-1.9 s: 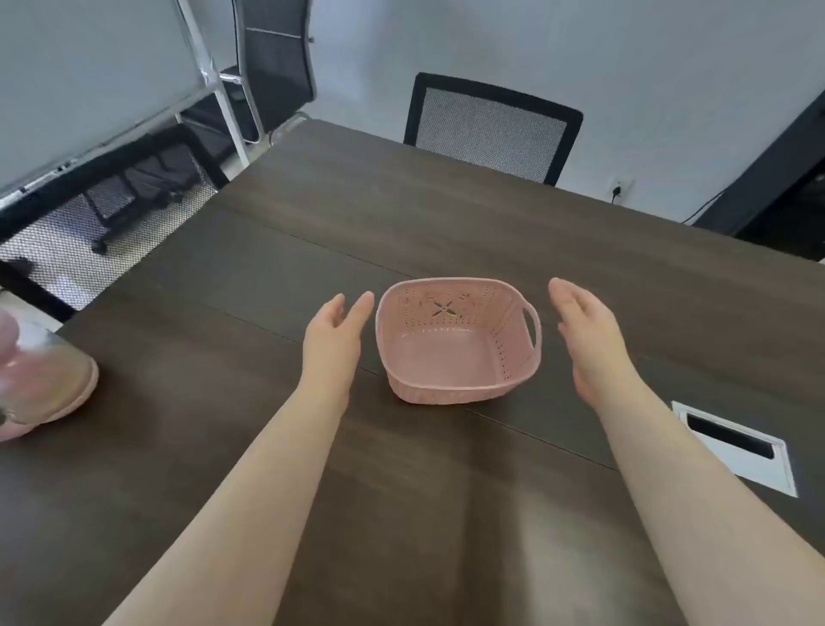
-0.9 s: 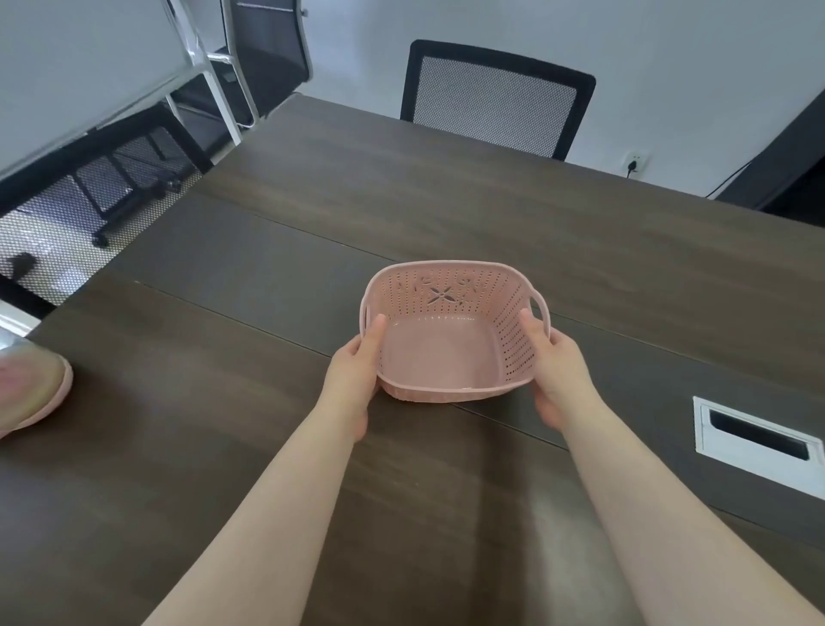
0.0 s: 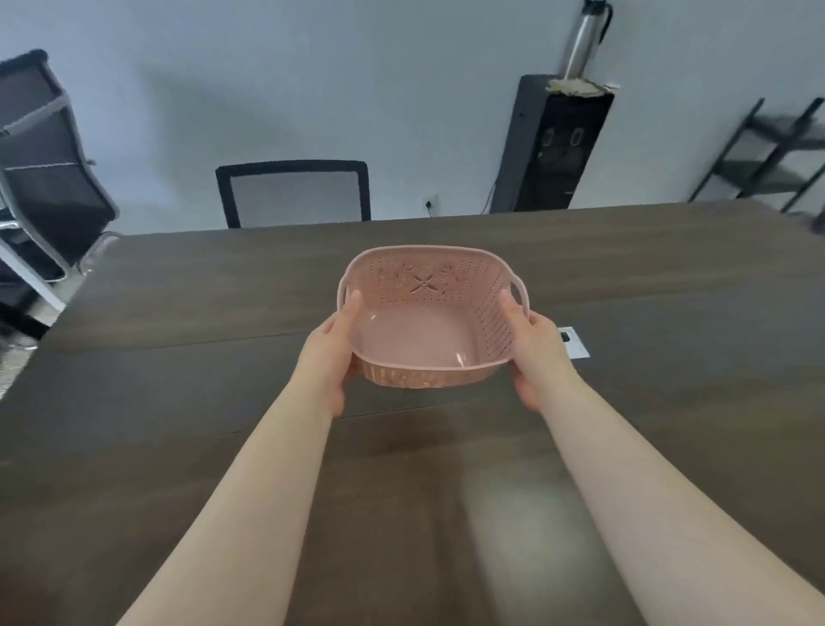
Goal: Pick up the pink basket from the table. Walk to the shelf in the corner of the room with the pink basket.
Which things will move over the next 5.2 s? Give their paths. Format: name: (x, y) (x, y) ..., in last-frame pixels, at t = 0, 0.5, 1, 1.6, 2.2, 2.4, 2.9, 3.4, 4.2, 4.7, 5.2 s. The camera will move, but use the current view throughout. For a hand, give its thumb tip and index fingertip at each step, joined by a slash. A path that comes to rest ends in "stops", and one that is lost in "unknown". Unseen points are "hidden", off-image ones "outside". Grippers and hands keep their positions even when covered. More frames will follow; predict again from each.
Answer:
pink plastic basket: (432, 316) outside hidden hidden hidden hidden hidden hidden outside outside outside
left hand: (361, 292)/(370, 310) (749, 432)/(705, 437) unknown
right hand: (498, 292)/(482, 308) outside unknown

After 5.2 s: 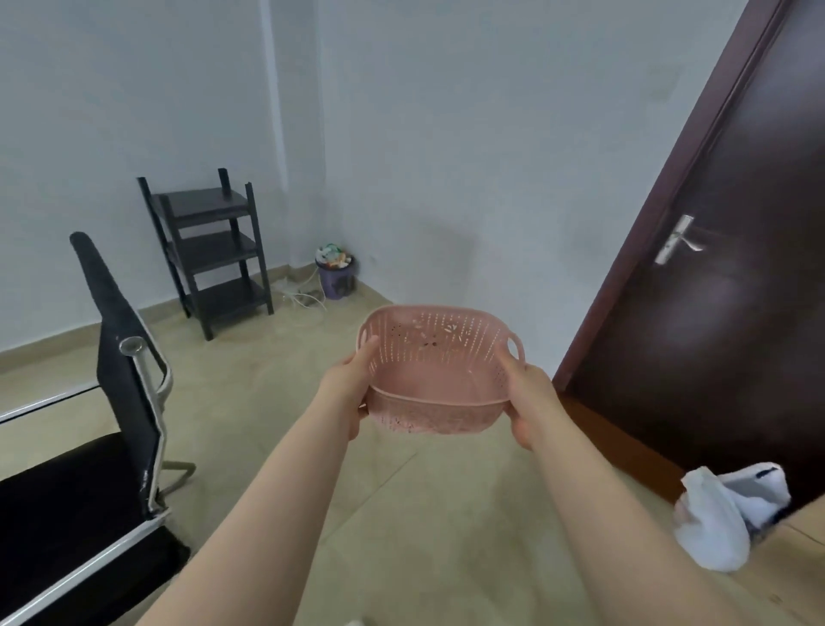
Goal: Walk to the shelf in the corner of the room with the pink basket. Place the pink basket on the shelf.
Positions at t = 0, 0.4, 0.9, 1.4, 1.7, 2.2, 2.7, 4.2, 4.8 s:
pink plastic basket: (438, 369) (396, 272) (367, 221) (342, 188) (318, 179) (264, 158) (225, 150) (193, 180) (193, 182)
left hand: (380, 335)/(380, 354) (353, 245)/(353, 268) (333, 201)/(332, 221) (312, 173)/(312, 190) (289, 166)/(290, 181) (235, 146)/(235, 161) (199, 141)/(198, 155) (179, 172)/(178, 186) (178, 182)/(178, 188)
right hand: (495, 336)/(485, 358) (433, 246)/(428, 269) (393, 198)/(391, 218) (360, 165)/(359, 185) (332, 155)/(336, 176) (277, 132)/(283, 157) (236, 133)/(240, 149) (202, 173)/(203, 181) (205, 174)/(205, 180)

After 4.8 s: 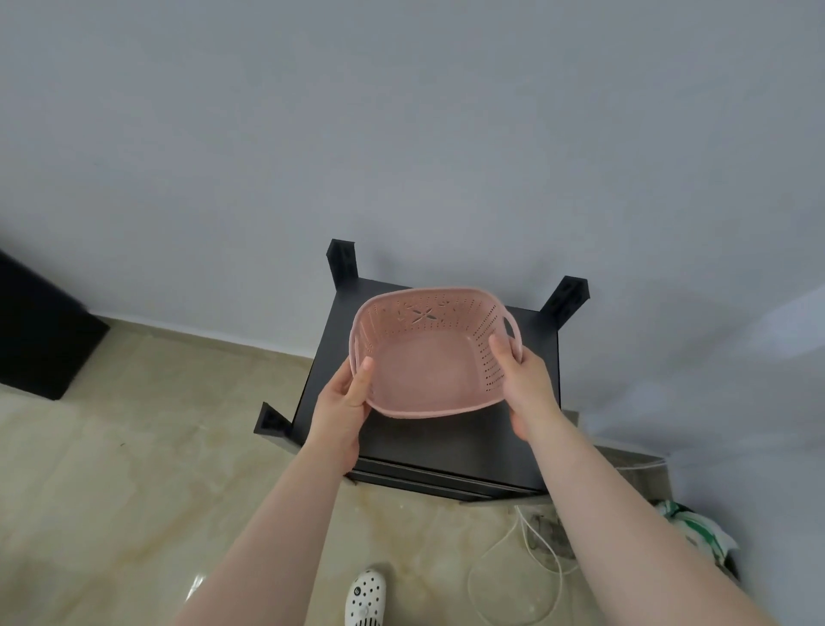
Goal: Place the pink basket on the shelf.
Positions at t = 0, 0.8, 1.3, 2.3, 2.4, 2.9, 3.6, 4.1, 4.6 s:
pink plastic basket: (433, 352) (450, 327) stops
left hand: (376, 359)/(379, 353) (389, 309)/(400, 314) (389, 307)/(400, 311) (391, 306)/(400, 309) (391, 306)/(399, 309) (390, 309)/(400, 310) (390, 308)/(397, 310) (387, 305)/(397, 312) (381, 294)/(390, 290)
right hand: (492, 336)/(485, 336) (510, 323)/(504, 326) (508, 323)/(504, 324) (509, 322)/(504, 323) (511, 321)/(505, 322) (509, 319)/(504, 320) (510, 318)/(503, 318) (509, 315)/(502, 315) (517, 306)/(513, 304)

